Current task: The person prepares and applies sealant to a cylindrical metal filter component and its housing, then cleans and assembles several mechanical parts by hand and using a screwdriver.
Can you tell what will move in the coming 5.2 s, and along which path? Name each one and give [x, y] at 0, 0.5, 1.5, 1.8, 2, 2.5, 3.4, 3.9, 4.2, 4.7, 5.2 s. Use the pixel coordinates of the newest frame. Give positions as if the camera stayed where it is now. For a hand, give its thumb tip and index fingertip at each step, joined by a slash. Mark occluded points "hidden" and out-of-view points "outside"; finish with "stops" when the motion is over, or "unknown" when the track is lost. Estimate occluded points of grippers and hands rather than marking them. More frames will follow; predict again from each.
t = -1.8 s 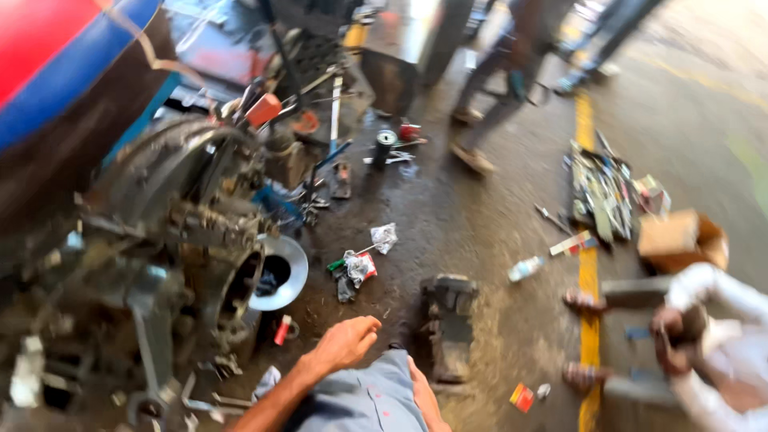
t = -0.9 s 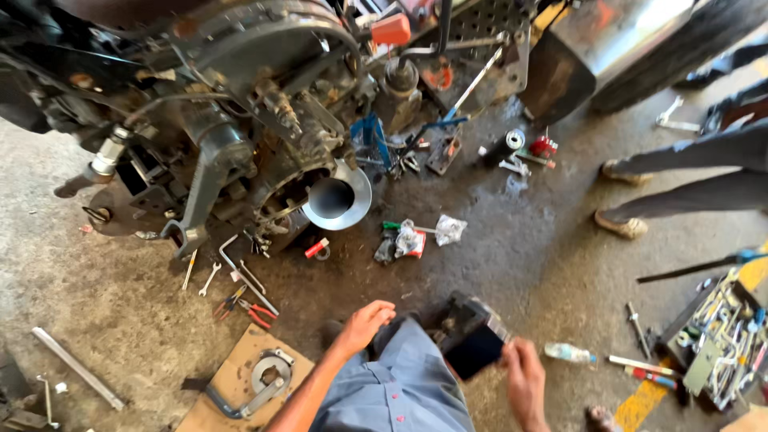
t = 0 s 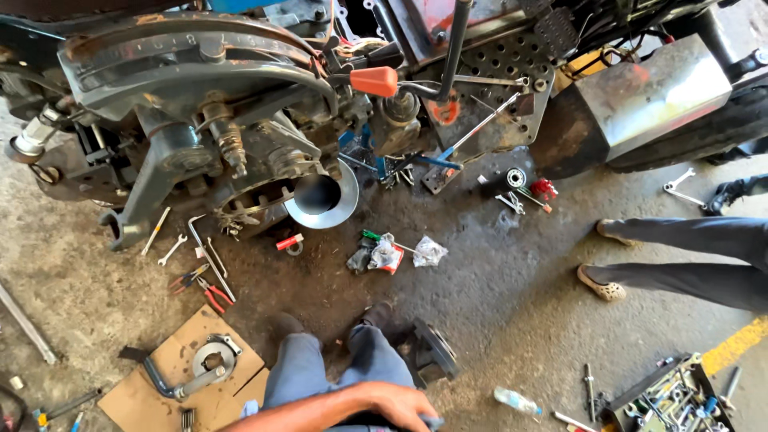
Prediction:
long green-handled screwdriver: [391, 244] [391, 244] [416, 255] [409, 258] [405, 250] [403, 236] [388, 248] [371, 270] [347, 243] [324, 209] [322, 209]
light grey cleaning rag: [383, 254] [383, 254] [398, 265] [410, 270] [448, 277] [443, 281] [378, 265] [325, 206] [318, 198] hidden hidden
left hand: outside/[418, 431] [405, 421]/[411, 411] [397, 248]/[399, 245] [390, 253]/[392, 245] [387, 252]/[384, 246] [381, 253]/[378, 249] [380, 272]/[387, 266] [330, 221]/[333, 206] [320, 217]/[324, 202] [303, 185]/[297, 178] [310, 180]/[313, 183]
right hand: [435, 404]/[430, 378] [395, 388]/[395, 360] [406, 263]/[407, 261] [421, 280]/[422, 279] [450, 286]/[450, 279] [461, 276]/[461, 271] [371, 281]/[373, 272] [379, 302]/[382, 297] [356, 267]/[359, 263] [327, 223]/[329, 208] [330, 225]/[329, 211]

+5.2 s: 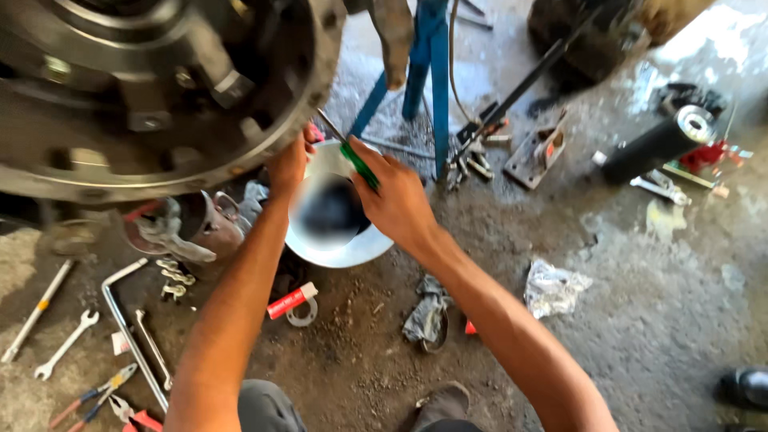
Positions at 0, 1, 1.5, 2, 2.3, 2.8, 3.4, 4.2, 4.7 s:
long green-handled screwdriver: [336, 133] [350, 121] [325, 112] [334, 141] [341, 156] [312, 138] [320, 128] [360, 201] [292, 138]
light grey cleaning rag: hidden [317, 141] [314, 139] [311, 138] [310, 137] [307, 122] [324, 113] [319, 130] [301, 111]
left hand: [301, 123]/[309, 130] [320, 160]/[311, 175] [286, 115]/[282, 105] [290, 135]/[276, 123] [339, 172]/[323, 171] [302, 157]/[298, 147] [312, 142]/[309, 137] [328, 150]/[321, 150] [278, 139]/[283, 138]
right hand: [358, 177]/[354, 137] [380, 168]/[365, 129] [323, 135]/[314, 106] [345, 172]/[350, 144] [363, 183]/[347, 168] [305, 154]/[304, 148] [316, 136]/[310, 126] [374, 227]/[358, 210] [287, 145]/[290, 119]

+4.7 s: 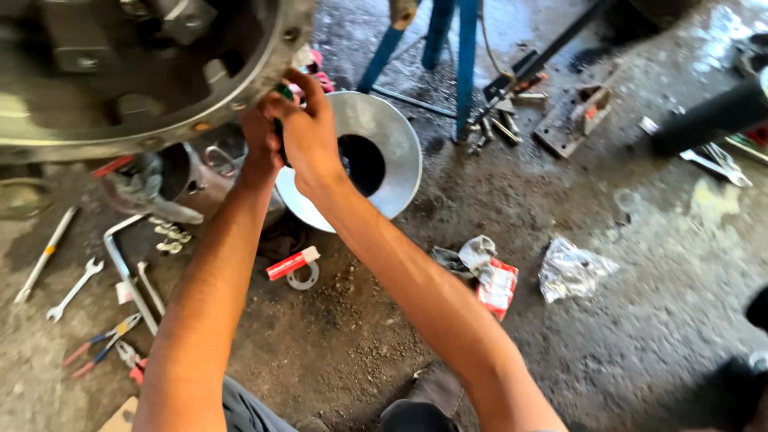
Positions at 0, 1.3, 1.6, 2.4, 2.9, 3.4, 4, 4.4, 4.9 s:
long green-handled screwdriver: [282, 94] hidden hidden [340, 100] [326, 48] [369, 110] [419, 182] [384, 180] [352, 133]
light grey cleaning rag: [302, 59] hidden hidden [304, 87] [301, 87] [316, 68] [310, 141] [303, 114] [310, 83]
left hand: [276, 92]/[282, 91] [264, 75]/[270, 75] [268, 72]/[273, 74] [309, 112]/[307, 119] [307, 104]/[310, 123] [286, 79]/[279, 66] [306, 171]/[289, 187] [300, 80]/[286, 67] [282, 64]/[278, 51]
right hand: [275, 103]/[280, 70] [282, 90]/[287, 59] [282, 68]/[273, 65] [341, 117]/[335, 87] [351, 94]/[333, 49] [335, 80]/[327, 57] [468, 258]/[453, 218] [424, 257]/[417, 212] [334, 95]/[319, 55]

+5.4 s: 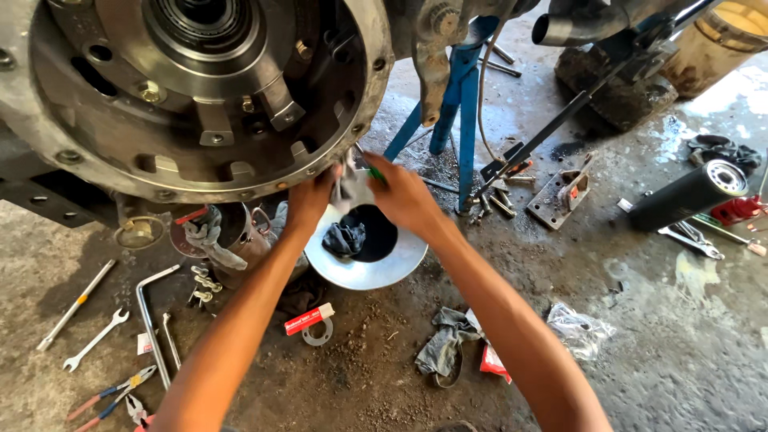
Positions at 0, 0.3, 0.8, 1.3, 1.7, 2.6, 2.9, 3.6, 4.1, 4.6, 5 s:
long green-handled screwdriver: [366, 162] [394, 221] [428, 271] [440, 270] [433, 287] [406, 279] [398, 247] [380, 187] [367, 143] [369, 152] hidden
light grey cleaning rag: [350, 187] [341, 209] [330, 227] [356, 223] [346, 210] [356, 191] [357, 193] [351, 172] [347, 156] [348, 163] hidden
left hand: [334, 168]/[330, 165] [334, 233]/[318, 235] [320, 238]/[325, 218] [349, 212]/[348, 199] [337, 201]/[348, 176] [340, 189]/[358, 170] [332, 162]/[326, 156] [327, 143]/[319, 137] [345, 170]/[347, 176] [350, 185]/[352, 196] [317, 153]/[313, 141]
right hand: [373, 181]/[365, 152] [414, 265]/[407, 237] [461, 323]/[451, 298] [478, 336]/[469, 303] [481, 359]/[469, 324] [435, 338]/[428, 307] [419, 298]/[417, 267] [347, 140]/[349, 137] [372, 164]/[362, 142] [388, 189]/[376, 152] [340, 148]/[342, 144]

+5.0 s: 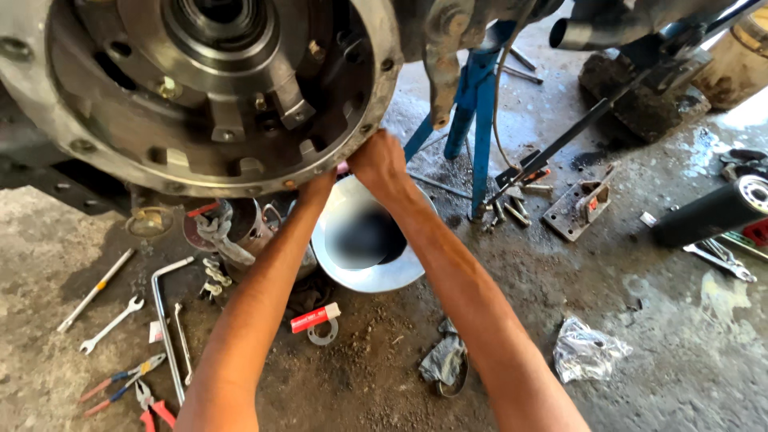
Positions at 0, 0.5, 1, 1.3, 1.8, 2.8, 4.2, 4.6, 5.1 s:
long green-handled screwdriver: hidden hidden hidden [387, 155] [399, 196] [378, 149] [472, 306] [532, 359] [543, 379]
light grey cleaning rag: hidden hidden hidden [370, 170] [358, 186] [362, 159] [411, 276] [419, 295] [446, 312]
left hand: [330, 152]/[326, 140] [339, 142]/[329, 130] [348, 139]/[348, 136] [376, 198]/[365, 207] [357, 229]/[355, 231] [350, 142]/[339, 129] [416, 275]/[410, 269] [431, 286]/[432, 287] [447, 316]/[454, 308]
right hand: [351, 147]/[353, 143] [367, 149]/[360, 139] [366, 152]/[365, 143] [397, 190]/[386, 172] [415, 241]/[406, 218] [400, 199]/[388, 153] [491, 348]/[485, 326] [514, 410]/[524, 400] [506, 427]/[522, 411]

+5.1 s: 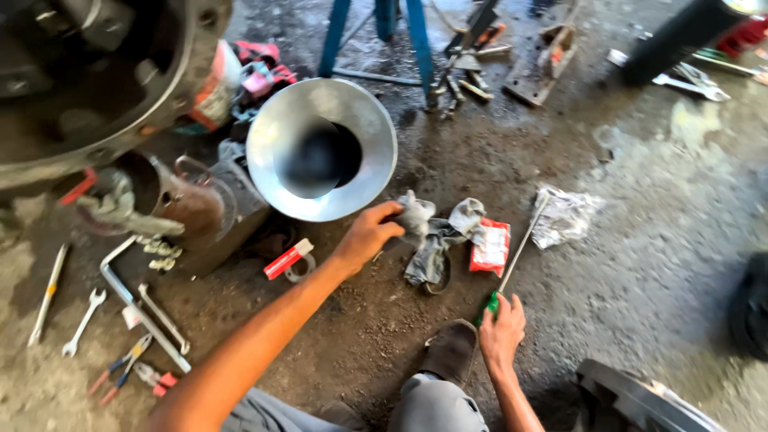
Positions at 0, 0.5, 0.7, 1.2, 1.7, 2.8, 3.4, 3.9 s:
long green-handled screwdriver: [516, 258] [506, 239] stops
light grey cleaning rag: [413, 217] [430, 243] [439, 244] [435, 243] [440, 235] stops
left hand: [402, 230]/[409, 218] [382, 222]/[386, 228] [323, 195]/[332, 178] [412, 256]/[413, 250] [331, 223]/[344, 209] [206, 411]/[196, 403] outside outside
right hand: [486, 309]/[499, 293] [439, 235]/[434, 230] [450, 236]/[445, 232] [458, 240]/[453, 237] [442, 246]/[440, 238] [204, 388]/[185, 382] [238, 362]/[231, 358] [219, 374]/[215, 367]

